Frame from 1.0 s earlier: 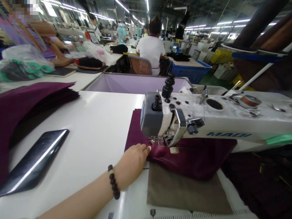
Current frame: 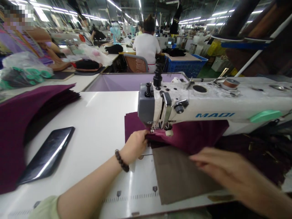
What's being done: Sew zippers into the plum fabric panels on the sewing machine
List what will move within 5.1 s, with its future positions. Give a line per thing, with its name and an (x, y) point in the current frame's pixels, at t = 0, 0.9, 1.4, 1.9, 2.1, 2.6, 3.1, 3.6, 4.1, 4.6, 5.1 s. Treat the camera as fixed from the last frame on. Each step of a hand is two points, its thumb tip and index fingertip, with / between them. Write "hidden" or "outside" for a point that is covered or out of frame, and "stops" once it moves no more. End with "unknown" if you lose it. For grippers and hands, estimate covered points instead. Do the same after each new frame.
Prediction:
plum fabric panel with zipper and attached lining: (180, 139) (182, 140) (184, 140) (184, 143) (183, 144) (185, 145) (183, 144) (182, 143) (181, 145) (182, 140) (184, 142)
left hand: (145, 140)/(153, 137) (149, 143)/(156, 145) (153, 139)/(156, 142) (155, 142)/(154, 144) (153, 147)/(155, 144) (157, 157)/(152, 143) (157, 158)/(152, 139) (156, 155)/(152, 138) (156, 155)/(152, 138) (158, 151)/(152, 136) (157, 151)/(153, 135)
right hand: (185, 171)/(175, 161) (160, 170)/(155, 155) unknown

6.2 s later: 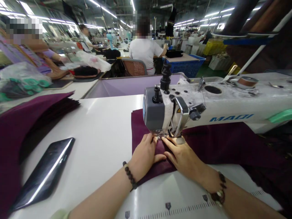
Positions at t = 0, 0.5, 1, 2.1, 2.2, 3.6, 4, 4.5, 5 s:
plum fabric panel with zipper and attached lining: (192, 146) (193, 146) (192, 145) (178, 181) (177, 180) (186, 201) outside (198, 187) (193, 181)
left hand: (166, 159)/(158, 141) (166, 155)/(160, 138) (165, 154)/(158, 138) (162, 162)/(163, 150) (162, 162)/(163, 150) outside outside outside outside
right hand: (168, 150)/(162, 138) (167, 148)/(162, 137) (166, 147)/(161, 137) (171, 156)/(163, 144) (170, 156)/(163, 144) (181, 169)/(180, 174) outside outside/(203, 204) outside/(199, 215)

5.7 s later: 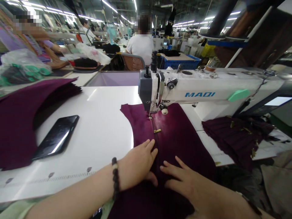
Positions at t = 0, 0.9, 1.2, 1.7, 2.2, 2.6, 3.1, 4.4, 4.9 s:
plum fabric panel with zipper and attached lining: (167, 152) (163, 150) (163, 149) (162, 145) (160, 144) (159, 143) (159, 142) (157, 134) (156, 132)
left hand: (156, 184)/(157, 149) (155, 166)/(158, 150) (157, 165)/(159, 150) (155, 158)/(157, 145) (152, 147)/(154, 135) (151, 140)/(154, 129) (150, 157)/(155, 142) (149, 142)/(154, 132) (153, 142)/(154, 130)
right hand: outside/(165, 188) (161, 142)/(154, 132) (161, 141)/(154, 132) (159, 136)/(154, 127) (155, 127)/(153, 120) (154, 122)/(151, 115) (161, 141)/(155, 131) (160, 128)/(153, 122) (160, 130)/(152, 124)

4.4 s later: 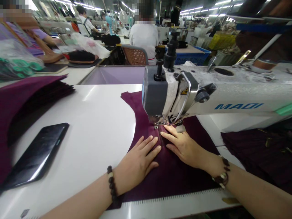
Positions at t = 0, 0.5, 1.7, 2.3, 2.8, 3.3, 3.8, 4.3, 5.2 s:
plum fabric panel with zipper and attached lining: (167, 152) (165, 148) (164, 139) (163, 137) (164, 138) (173, 142) (175, 148) (185, 155) (181, 155)
left hand: (156, 162)/(162, 148) (161, 164)/(163, 146) (159, 148)/(160, 133) (158, 143)/(159, 132) (159, 143)/(161, 132) (154, 140)/(154, 134) (159, 148)/(155, 133) (161, 151)/(156, 132) (162, 152)/(158, 132)
right hand: (170, 143)/(161, 134) (170, 146)/(160, 137) (166, 133)/(159, 128) (167, 128)/(161, 133) (169, 127)/(164, 129) (165, 168)/(169, 150) (177, 134)/(178, 122) (168, 142)/(164, 130) (165, 141)/(160, 130)

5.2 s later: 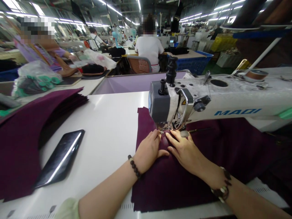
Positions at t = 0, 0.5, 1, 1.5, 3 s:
plum fabric panel with zipper and attached lining: (187, 159) (188, 160) (187, 158) (188, 156) (176, 160)
left hand: (168, 156)/(164, 137) (168, 156)/(164, 136) (168, 154)/(164, 136) (168, 150)/(162, 136) (154, 154)/(149, 137)
right hand: (171, 146)/(166, 134) (170, 145)/(165, 134) (170, 144)/(165, 133) (167, 141)/(164, 132) (181, 150)/(178, 138)

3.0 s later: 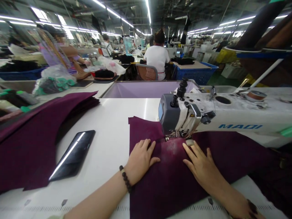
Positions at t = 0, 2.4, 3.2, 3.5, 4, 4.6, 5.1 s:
taupe pocket lining piece: hidden hidden (198, 168) (192, 176) (198, 180) (193, 178) (210, 201)

